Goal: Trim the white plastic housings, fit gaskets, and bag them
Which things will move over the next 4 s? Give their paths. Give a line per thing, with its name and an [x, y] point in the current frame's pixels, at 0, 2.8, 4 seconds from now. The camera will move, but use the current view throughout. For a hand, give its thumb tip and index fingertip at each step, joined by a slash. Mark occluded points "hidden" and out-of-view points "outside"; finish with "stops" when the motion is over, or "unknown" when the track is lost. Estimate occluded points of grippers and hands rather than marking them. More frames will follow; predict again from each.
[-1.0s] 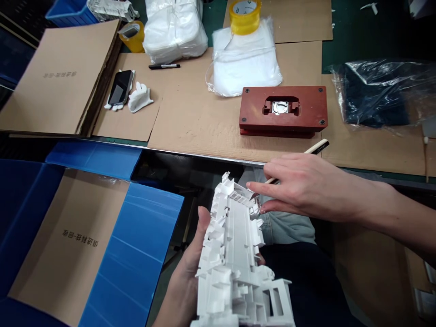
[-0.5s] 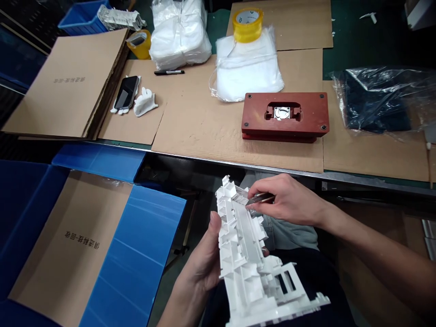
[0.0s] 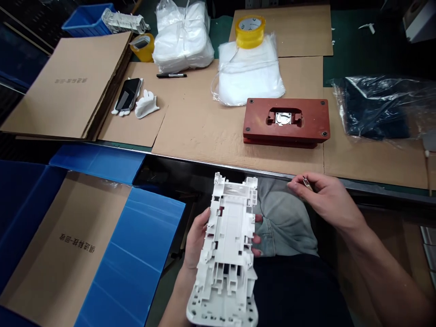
white plastic housing: [228, 247] [289, 251] [267, 236]
cream-handled trimming knife: [307, 183] outside [295, 218]
metal plate with yellow strips: hidden outside [266, 224]
left hand: [213, 207]/[251, 204] [266, 216]/[304, 216] [243, 210]/[266, 206]
right hand: [289, 184]/[291, 187] outside [273, 230]/[266, 211]

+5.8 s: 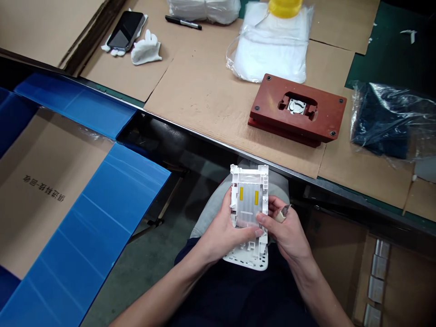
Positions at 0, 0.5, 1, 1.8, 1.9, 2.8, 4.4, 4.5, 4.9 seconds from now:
white plastic housing: [248, 215] [250, 214] [247, 231] [242, 236] [245, 238] [244, 236] [245, 161] [255, 153] [274, 120]
cream-handled trimming knife: [282, 215] [280, 220] [269, 254] [264, 258] [267, 261] [264, 252] [399, 209] [383, 215] [320, 239]
metal plate with yellow strips: [249, 205] [251, 208] [246, 234] [242, 238] [245, 240] [243, 235] [235, 147] [247, 138] [266, 115]
strip of black gaskets: hidden hidden hidden hidden hidden hidden [395, 159] [380, 164] [317, 184]
left hand: [264, 230]/[246, 186] [261, 230]/[242, 183] [253, 254]/[242, 214] [250, 257]/[239, 221] [252, 259]/[241, 224] [253, 253]/[239, 228] [255, 163]/[252, 149] [265, 151]/[263, 138] [284, 121]/[279, 107]
right hand: [257, 216]/[256, 199] [254, 224]/[252, 204] [247, 245]/[247, 234] [245, 250]/[244, 236] [247, 253]/[246, 239] [247, 247]/[245, 233] [406, 164]/[404, 168] unknown

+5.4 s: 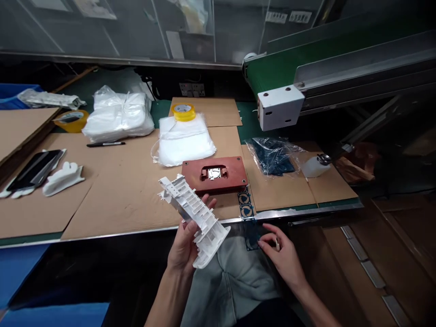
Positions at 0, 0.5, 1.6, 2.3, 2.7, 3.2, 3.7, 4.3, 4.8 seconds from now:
white plastic housing: [194, 218] [191, 266] [194, 283] [193, 291] stops
cream-handled trimming knife: [277, 243] hidden [268, 292] [234, 292] [233, 292] [232, 290] stops
metal plate with yellow strips: [183, 211] [180, 257] hidden hidden hidden hidden hidden hidden hidden
black square gasket: hidden hidden [234, 285] [196, 295] [196, 294] [196, 293] [198, 289] stops
left hand: [196, 217]/[201, 199] [186, 260]/[184, 251] [202, 288]/[190, 272] [202, 298]/[189, 287] [201, 298]/[188, 287] [201, 295]/[189, 285] stops
right hand: [260, 240]/[262, 228] [263, 240]/[258, 234] [245, 285]/[251, 261] [208, 292]/[216, 263] [206, 291]/[214, 264] [207, 290]/[215, 262] [208, 287]/[216, 260] stops

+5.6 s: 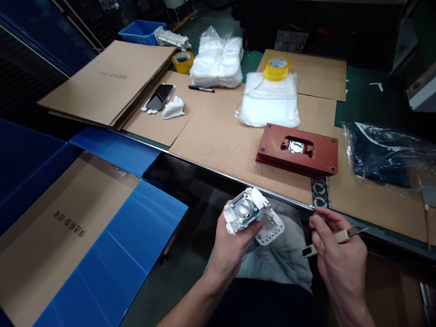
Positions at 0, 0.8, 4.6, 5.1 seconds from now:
cream-handled trimming knife: [334, 240] hidden [272, 83] [271, 95]
clear plastic bag: hidden hidden [265, 103] [266, 68]
left hand: [263, 223]/[251, 208] [239, 205]/[235, 194] unknown

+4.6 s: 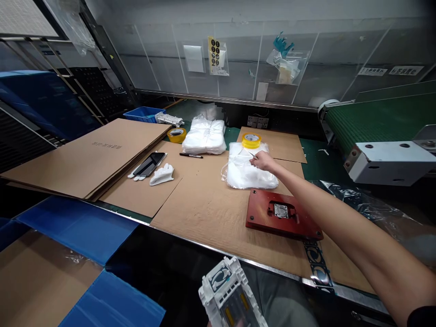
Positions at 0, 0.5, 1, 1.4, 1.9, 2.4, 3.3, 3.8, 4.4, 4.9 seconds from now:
cream-handled trimming knife: [253, 155] [256, 171] [262, 211] outside outside outside outside outside outside outside
metal plate with yellow strips: hidden hidden [225, 325] outside outside outside hidden hidden outside [211, 325]
clear plastic bag: [251, 169] [248, 147] [247, 233] outside outside outside outside outside outside outside
right hand: [248, 162]/[251, 161] [253, 127]/[256, 131] [234, 210]/[241, 213] [296, 286]/[298, 302] outside/[305, 320] outside outside outside outside outside/[264, 317]

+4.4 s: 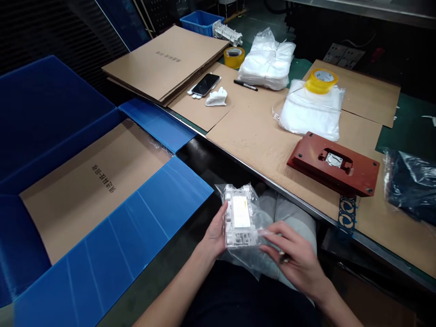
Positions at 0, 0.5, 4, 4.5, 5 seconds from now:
white plastic housing: [240, 218] [248, 206] hidden [146, 163] [146, 163]
cream-handled trimming knife: [283, 257] [307, 235] hidden hidden hidden
metal plate with yellow strips: [240, 212] [246, 199] hidden hidden hidden
clear plastic bag: [245, 232] [255, 225] hidden [143, 161] [143, 161]
left hand: [230, 201]/[246, 209] [255, 213]/[240, 192] unknown
right hand: [266, 251]/[257, 241] [288, 229]/[285, 211] unknown

